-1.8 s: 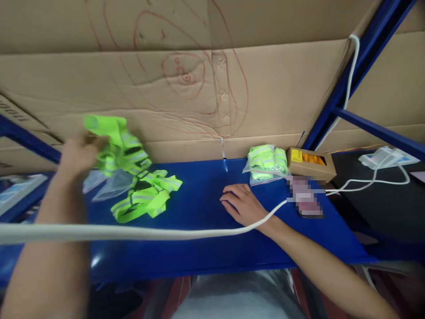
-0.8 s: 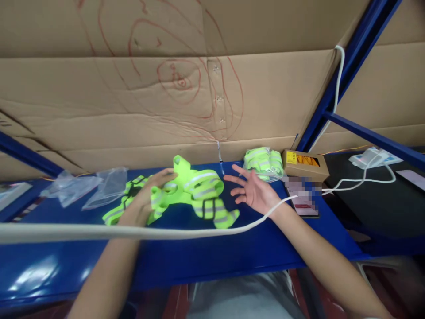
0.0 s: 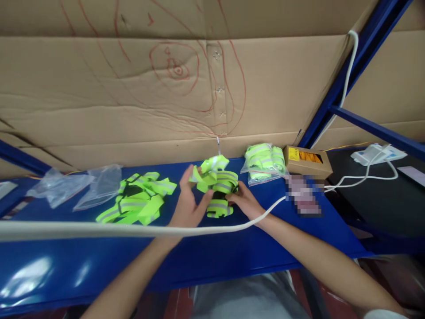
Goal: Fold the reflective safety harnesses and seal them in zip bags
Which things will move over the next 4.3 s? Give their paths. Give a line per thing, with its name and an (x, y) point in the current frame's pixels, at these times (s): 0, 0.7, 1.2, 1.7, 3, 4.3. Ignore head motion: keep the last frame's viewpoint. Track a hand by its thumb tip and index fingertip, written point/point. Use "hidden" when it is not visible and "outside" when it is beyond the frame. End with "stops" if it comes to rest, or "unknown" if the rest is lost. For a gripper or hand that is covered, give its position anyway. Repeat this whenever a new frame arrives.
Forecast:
neon green reflective safety harness: (215, 184) (212, 183) (216, 191) (190, 175) (216, 207) (225, 207)
left hand: (212, 192)/(195, 168) (217, 196)/(214, 190) (211, 203)/(212, 197) (169, 169)/(167, 168) unknown
right hand: (225, 196)/(229, 186) (228, 194)/(225, 184) (226, 199)/(231, 172) (245, 179)/(247, 179) (219, 227)/(214, 209) (227, 206)/(228, 213)

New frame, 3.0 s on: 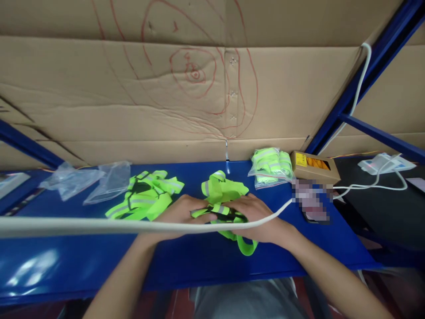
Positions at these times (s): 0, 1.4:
neon green reflective safety harness: (224, 208) (233, 209)
right hand: (227, 229)/(222, 211) (236, 208)/(236, 215)

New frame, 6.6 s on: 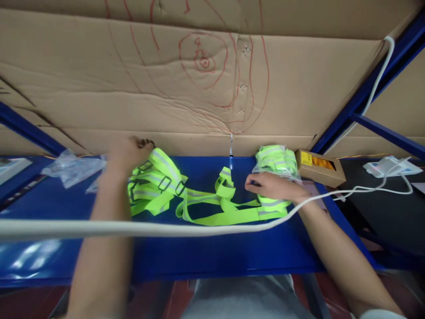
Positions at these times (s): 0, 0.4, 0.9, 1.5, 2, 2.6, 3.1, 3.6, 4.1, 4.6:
neon green reflective safety harness: (212, 197) (225, 199) (226, 203) (230, 217) (231, 213) (230, 215) (237, 192) (236, 178) (246, 164) (227, 168)
right hand: (251, 185)/(251, 189) (227, 207)/(228, 182) (235, 192)/(233, 182) (238, 215)/(229, 211) (242, 214)/(232, 202) (243, 191)/(239, 198) (271, 165)/(266, 168) (253, 164)/(258, 144) (275, 142)/(266, 128) (309, 166)/(285, 143)

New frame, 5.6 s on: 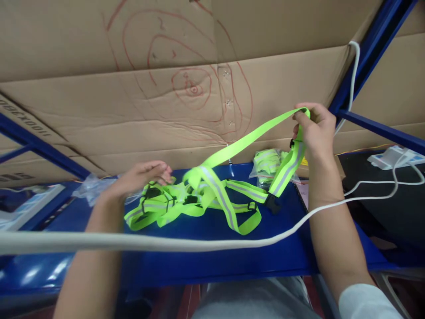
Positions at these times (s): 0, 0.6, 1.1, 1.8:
neon green reflective safety harness: (222, 186) (239, 185) (205, 168) (213, 204)
left hand: (169, 166)/(169, 172) (208, 176)/(203, 184) (137, 163)/(135, 161) (155, 204)/(155, 204)
right hand: (294, 112)/(296, 107) (341, 94)/(334, 99) (357, 86)/(323, 104) (258, 250)/(259, 247)

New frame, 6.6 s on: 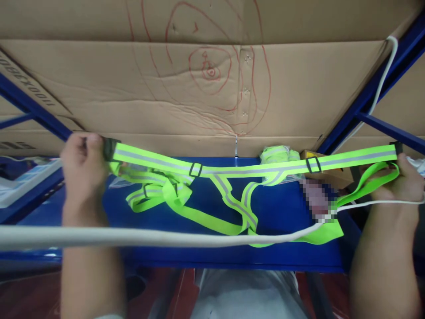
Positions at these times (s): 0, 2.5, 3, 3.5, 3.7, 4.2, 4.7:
neon green reflective safety harness: (232, 188) (191, 217) (197, 184) (223, 200) (239, 207) (239, 213) (240, 213)
right hand: (398, 156)/(404, 152) (305, 202)/(295, 178) (308, 165)/(330, 142) (309, 164)/(301, 156) (282, 177)/(276, 172) (266, 192)/(265, 194) (263, 195)/(263, 198)

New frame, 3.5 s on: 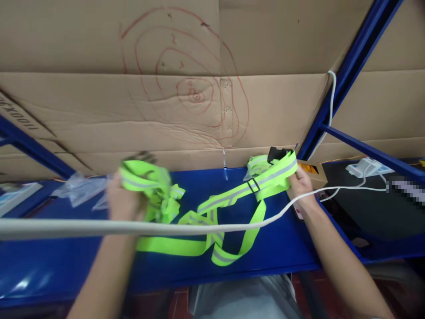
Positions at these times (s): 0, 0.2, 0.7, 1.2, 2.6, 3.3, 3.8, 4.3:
neon green reflective safety harness: (212, 211) (227, 215) (228, 221) (229, 221) (230, 221) (229, 187) (241, 165) (252, 143)
right hand: (284, 170)/(278, 163) (263, 183)/(259, 179) (251, 198)/(251, 200) (248, 201)/(249, 204) (249, 203)/(247, 207) (248, 161)/(233, 147) (245, 154)/(257, 115) (227, 166)/(228, 155)

